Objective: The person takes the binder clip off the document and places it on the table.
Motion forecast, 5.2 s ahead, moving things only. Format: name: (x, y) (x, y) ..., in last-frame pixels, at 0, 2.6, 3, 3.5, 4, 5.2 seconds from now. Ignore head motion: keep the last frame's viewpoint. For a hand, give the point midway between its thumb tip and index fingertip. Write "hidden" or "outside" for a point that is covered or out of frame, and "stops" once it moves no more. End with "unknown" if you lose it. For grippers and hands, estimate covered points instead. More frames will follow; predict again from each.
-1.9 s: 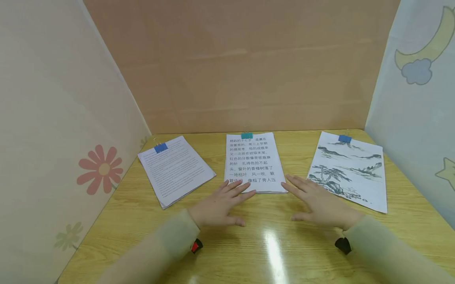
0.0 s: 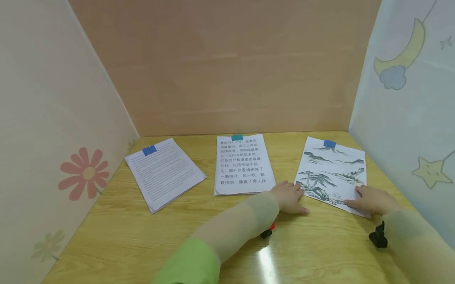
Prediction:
landscape painting paper stack: (333, 173) (328, 209) (324, 205) (309, 204) (277, 201) (248, 205)
blue binder clip: (330, 144) (325, 168) (324, 159) (306, 153) (269, 149) (236, 154)
left hand: (314, 204) (290, 260) (279, 235) (253, 197) (233, 171) (222, 150)
right hand: (357, 197) (363, 177) (362, 171) (345, 162) (305, 151) (270, 151)

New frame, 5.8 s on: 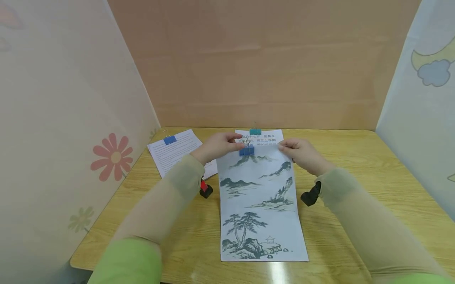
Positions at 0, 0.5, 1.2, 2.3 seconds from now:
landscape painting paper stack: (259, 202) (261, 203) (264, 204) (293, 209)
left hand: (248, 142) (256, 140) (262, 141) (256, 146)
right hand: (282, 148) (285, 149) (289, 150) (324, 160)

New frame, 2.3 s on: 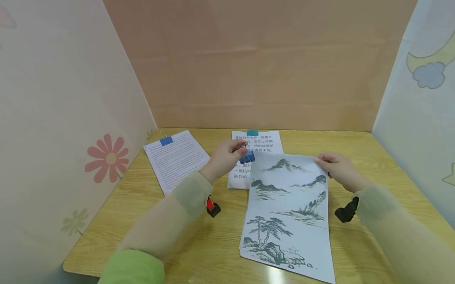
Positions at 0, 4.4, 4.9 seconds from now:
landscape painting paper stack: (289, 211) (359, 202) (359, 201)
blue binder clip: (247, 158) (308, 182) (308, 182)
left hand: (252, 148) (332, 235) (336, 228)

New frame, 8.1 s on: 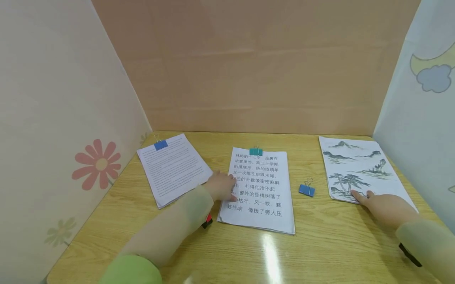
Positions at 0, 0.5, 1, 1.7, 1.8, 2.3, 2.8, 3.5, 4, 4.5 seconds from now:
large-print Chinese text document: (259, 188) (259, 203) (260, 217) (259, 222) (259, 222) (260, 221) (261, 218) (259, 219) (257, 219) (255, 215)
teal binder clip: (256, 151) (253, 161) (253, 170) (253, 174) (252, 174) (251, 173) (250, 169) (247, 167) (247, 166) (247, 162)
left hand: (240, 194) (239, 211) (237, 225) (237, 230) (237, 230) (236, 231) (238, 227) (236, 177) (246, 154) (255, 148)
right hand: (366, 202) (369, 200) (330, 170) (281, 173) (282, 173) (280, 172) (279, 167) (278, 166) (278, 164) (280, 160)

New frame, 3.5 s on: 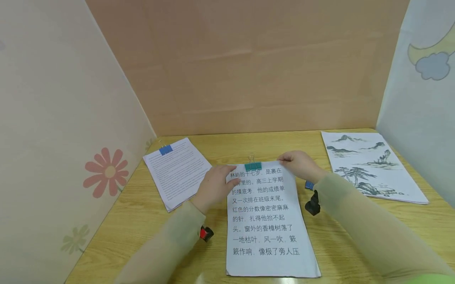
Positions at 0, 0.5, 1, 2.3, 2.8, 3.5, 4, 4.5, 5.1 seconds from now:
large-print Chinese text document: (267, 216) (266, 216) (264, 212) (264, 211) (266, 212) (274, 211) stops
teal binder clip: (253, 166) (253, 165) (253, 160) (256, 158) (251, 153) (228, 169) (225, 189) (226, 193) (227, 194)
left hand: (242, 176) (251, 153) (259, 146) (261, 145) (254, 141) (231, 157) (231, 178) (228, 181) (237, 181)
right hand: (283, 163) (283, 161) (285, 157) (287, 155) (289, 156) (298, 157) stops

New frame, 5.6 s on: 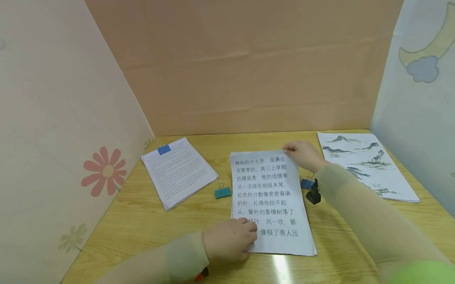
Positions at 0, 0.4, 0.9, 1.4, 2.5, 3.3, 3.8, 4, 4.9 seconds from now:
large-print Chinese text document: (269, 200) (268, 196) (268, 191) (267, 193) (267, 187) (265, 170) (270, 162) (270, 161) (270, 158)
left hand: (254, 251) (254, 248) (254, 240) (254, 241) (254, 230) (256, 209) (261, 198) (262, 195) (248, 177)
right hand: (287, 151) (287, 150) (286, 148) (286, 150) (280, 159) (276, 202) (277, 193) (275, 190) (275, 186)

